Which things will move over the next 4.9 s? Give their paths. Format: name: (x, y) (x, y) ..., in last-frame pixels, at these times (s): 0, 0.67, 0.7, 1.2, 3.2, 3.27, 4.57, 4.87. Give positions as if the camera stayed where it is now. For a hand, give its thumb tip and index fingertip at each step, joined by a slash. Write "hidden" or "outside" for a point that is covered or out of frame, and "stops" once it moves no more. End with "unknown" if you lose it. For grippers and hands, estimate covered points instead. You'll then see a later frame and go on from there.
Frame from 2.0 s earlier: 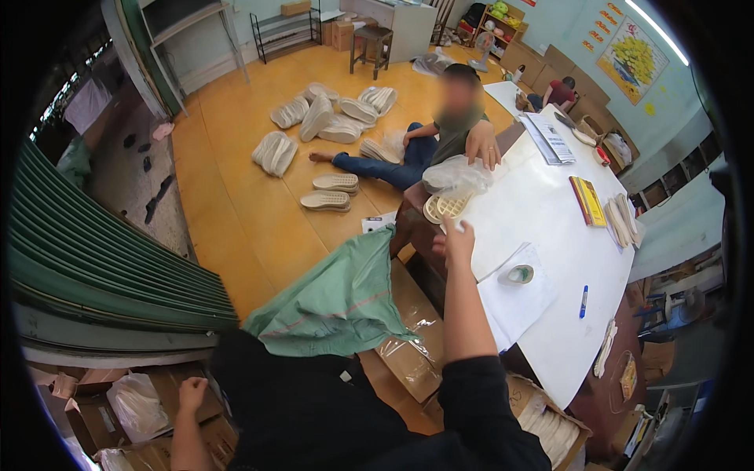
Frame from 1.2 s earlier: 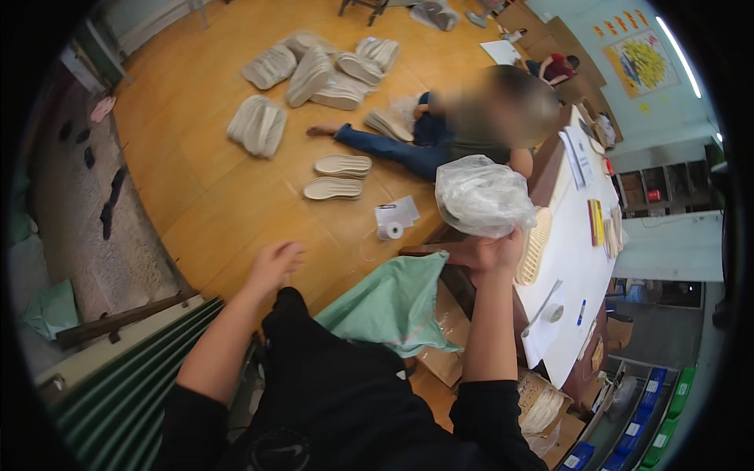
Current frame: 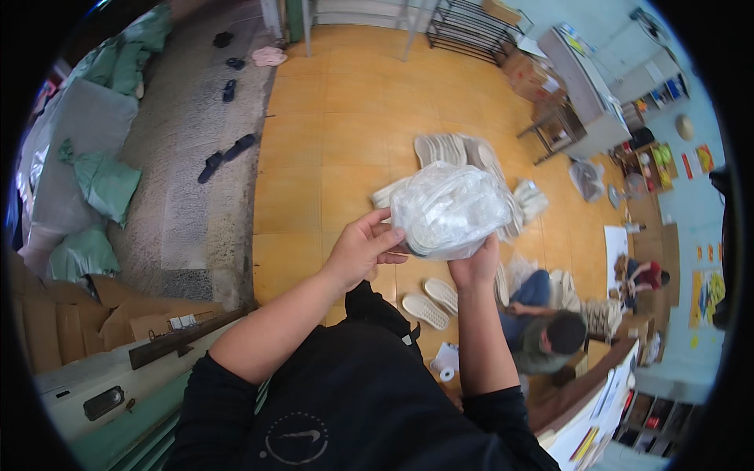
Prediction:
translucent white plastic bag: (450, 210) (401, 44) (399, 38) (406, 10) (560, 62) (562, 63) (592, 84) (594, 86)
left hand: (397, 228)/(402, 213) (364, 57)/(369, 58) (363, 50)/(368, 52) (369, 22)/(376, 22) (559, 63)/(557, 63) (561, 65)/(559, 65) (589, 84)/(589, 84) (595, 83)/(593, 82)
right hand: (485, 223)/(469, 201) (437, 64)/(421, 56) (435, 57)/(420, 50) (447, 20)/(440, 20) (559, 59)/(558, 61) (563, 64)/(561, 66) (592, 83)/(591, 84) (592, 90)/(594, 92)

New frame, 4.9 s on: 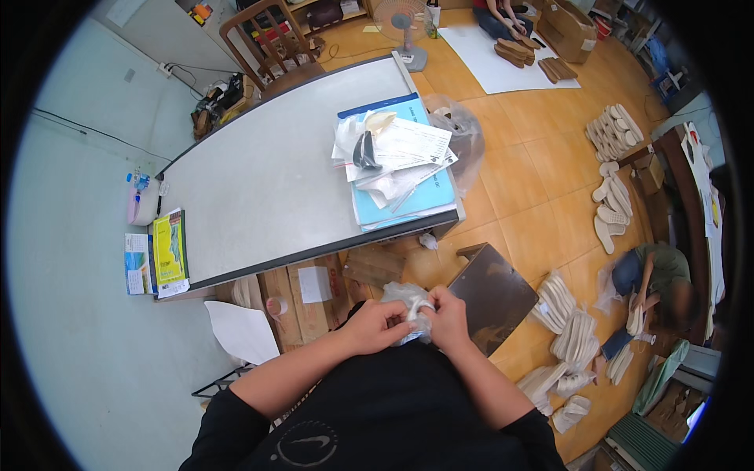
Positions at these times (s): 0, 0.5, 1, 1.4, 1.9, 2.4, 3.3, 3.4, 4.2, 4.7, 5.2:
translucent white plastic bag: (409, 311) (414, 329) (392, 312) (391, 301) (395, 299) (393, 298) (388, 299) (387, 299) (393, 296) (369, 285) (373, 279)
paper slip with white sample: hidden (352, 163) (293, 166) (263, 203) (263, 203) (260, 203) (277, 223) stops
paper slip with black sample: (399, 147) (399, 147) (399, 147) (399, 147) (303, 174) (310, 174) stops
paper slip with cream sample: (388, 125) (388, 125) (388, 125) (388, 125) (388, 125) (388, 125) (388, 125) (388, 125) (275, 163) (302, 214) (302, 214)
left hand: (408, 323)/(401, 322) (337, 150)/(339, 153) (264, 185)/(267, 183) (346, 173)/(346, 182) (268, 182)/(269, 180) (300, 232)/(299, 212) (359, 200)/(344, 170) (377, 165)/(357, 134) (248, 176)/(243, 170) (336, 247)/(337, 235) (361, 274)/(371, 269)
right hand: (421, 307)/(432, 306) (429, 336)/(439, 339) (405, 322)/(415, 325) (406, 309)/(416, 312) (410, 306)/(420, 308) (409, 306)/(417, 307) (400, 305)/(410, 307) (401, 307)/(412, 309) (409, 303)/(418, 305) (386, 289)/(396, 289) (393, 290)/(398, 305)

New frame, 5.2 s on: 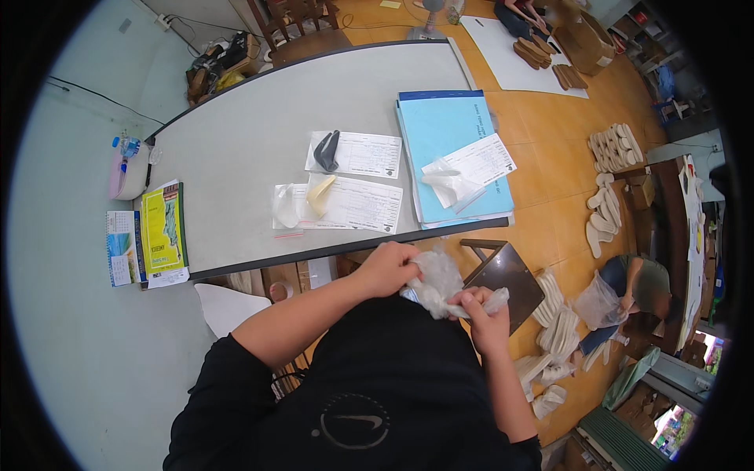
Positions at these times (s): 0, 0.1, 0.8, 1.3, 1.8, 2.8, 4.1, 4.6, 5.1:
translucent white plastic bag: (438, 283) (443, 285) (395, 249) (332, 273) (202, 226) (170, 210) (429, 334) (455, 346) (441, 333)
left hand: (423, 276)/(430, 270) (431, 269)/(445, 265) (382, 255)/(382, 243) (272, 247)/(276, 224) (164, 223)/(163, 224) (122, 195)/(122, 186) (421, 313)/(420, 317) (456, 329)/(460, 337) (456, 308)/(460, 295)
right hand: (464, 297)/(466, 311) (480, 291)/(477, 294) (421, 267)/(433, 266) (355, 223)/(338, 228) (214, 168)/(221, 169) (200, 183)/(210, 167) (435, 352)/(434, 334) (453, 337)/(454, 329) (464, 341)/(466, 335)

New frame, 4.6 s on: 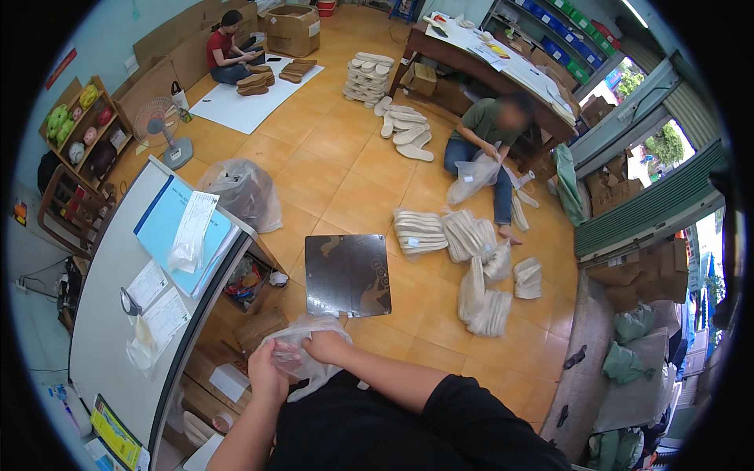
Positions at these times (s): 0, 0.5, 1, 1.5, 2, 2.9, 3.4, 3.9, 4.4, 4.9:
translucent white plastic bag: (304, 351) (264, 353) (255, 365) (260, 359) (266, 357) (263, 344) (233, 350) (188, 379) (154, 430) (133, 395)
small clear plastic bag: hidden hidden hidden hidden hidden hidden hidden (211, 392) (132, 440) (101, 315)
left hand: (270, 340)/(281, 343) (226, 328)/(219, 318) (231, 345)/(238, 344) (242, 362)/(247, 366) (230, 367)/(242, 372) (235, 325)/(243, 323) (171, 363)/(186, 363) (166, 416)/(180, 402) (116, 437)/(124, 430) (90, 428)/(94, 423)
right hand: (305, 345)/(306, 338) (287, 342)/(288, 337) (259, 354)/(251, 324) (200, 304)/(200, 279) (279, 354)/(280, 322) (270, 324)/(269, 308) (269, 381)/(270, 377) (205, 380)/(190, 372) (131, 428)/(127, 427) (110, 316)/(108, 317)

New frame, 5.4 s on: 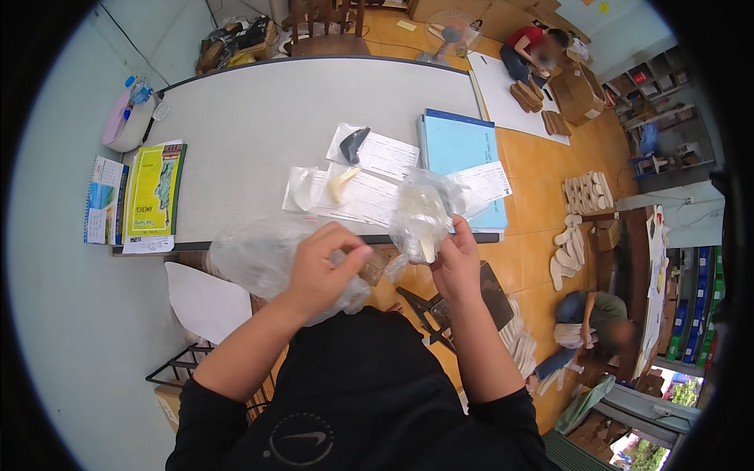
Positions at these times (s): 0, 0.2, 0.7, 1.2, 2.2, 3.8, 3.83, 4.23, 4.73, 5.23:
translucent white plastic bag: (273, 259) (330, 258) (407, 260) (391, 246) (346, 269) (414, 292) (418, 287) (387, 288) (377, 307) (344, 280)
small clear plastic bag: (424, 214) (439, 225) (468, 277) (470, 285) (455, 292) (476, 286) (478, 283) (485, 282) (445, 304) (459, 285)
left hand: (366, 251)/(359, 256) (418, 248)/(414, 248) (459, 266)/(461, 262) (463, 272)/(470, 262) (429, 278)/(428, 271) (469, 284)/(467, 281) (471, 279)/(467, 278) (464, 294)/(463, 277) (425, 277)/(429, 278) (452, 297)/(444, 262)
right hand: (434, 235)/(437, 217) (448, 250)/(459, 235) (491, 276)/(505, 259) (483, 290)/(488, 281) (484, 296)/(489, 295) (494, 297)/(507, 284) (491, 297)/(504, 284) (504, 281)/(501, 275) (467, 297)/(469, 289) (480, 267)/(469, 276)

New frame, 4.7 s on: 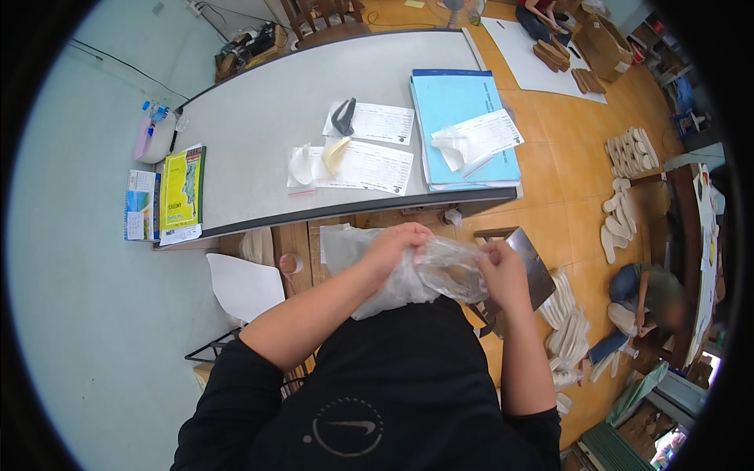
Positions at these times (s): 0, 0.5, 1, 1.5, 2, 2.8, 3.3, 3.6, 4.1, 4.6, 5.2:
translucent white plastic bag: (371, 271) (326, 241) (350, 263) (336, 251) (364, 277) (348, 271) (353, 264) (348, 268) (345, 266) (315, 264) (273, 254)
paper slip with cream sample: (368, 165) (368, 165) (368, 165) (368, 165) (368, 165) (368, 165) (368, 165) (368, 165) (368, 165) (368, 165) (379, 149)
small clear plastic bag: (450, 267) (456, 243) (436, 248) (445, 248) (422, 253) (404, 219) (402, 216) (395, 218) (371, 219) (284, 211) (243, 208)
bunch of black and white heel tabs: hidden hidden hidden hidden (412, 255) (406, 244) (416, 241) (411, 243) (382, 236) (295, 225) (251, 223)
left hand: (421, 236)/(428, 239) (445, 256)/(433, 217) (395, 235)/(399, 252) (424, 230)/(426, 227) (395, 225)/(401, 243) (387, 221)/(398, 216) (396, 227)/(395, 209) (386, 230)/(394, 218) (357, 225)/(369, 216) (274, 226)/(284, 213) (227, 225)/(243, 211)
right hand: (478, 260)/(481, 251) (481, 222)/(470, 233) (464, 232)/(466, 226) (467, 222)/(459, 229) (456, 209)/(442, 223) (438, 247)/(443, 231) (416, 257)/(422, 238) (415, 258)/(420, 243) (403, 239)/(403, 239) (365, 184)/(374, 170) (363, 163)/(371, 149)

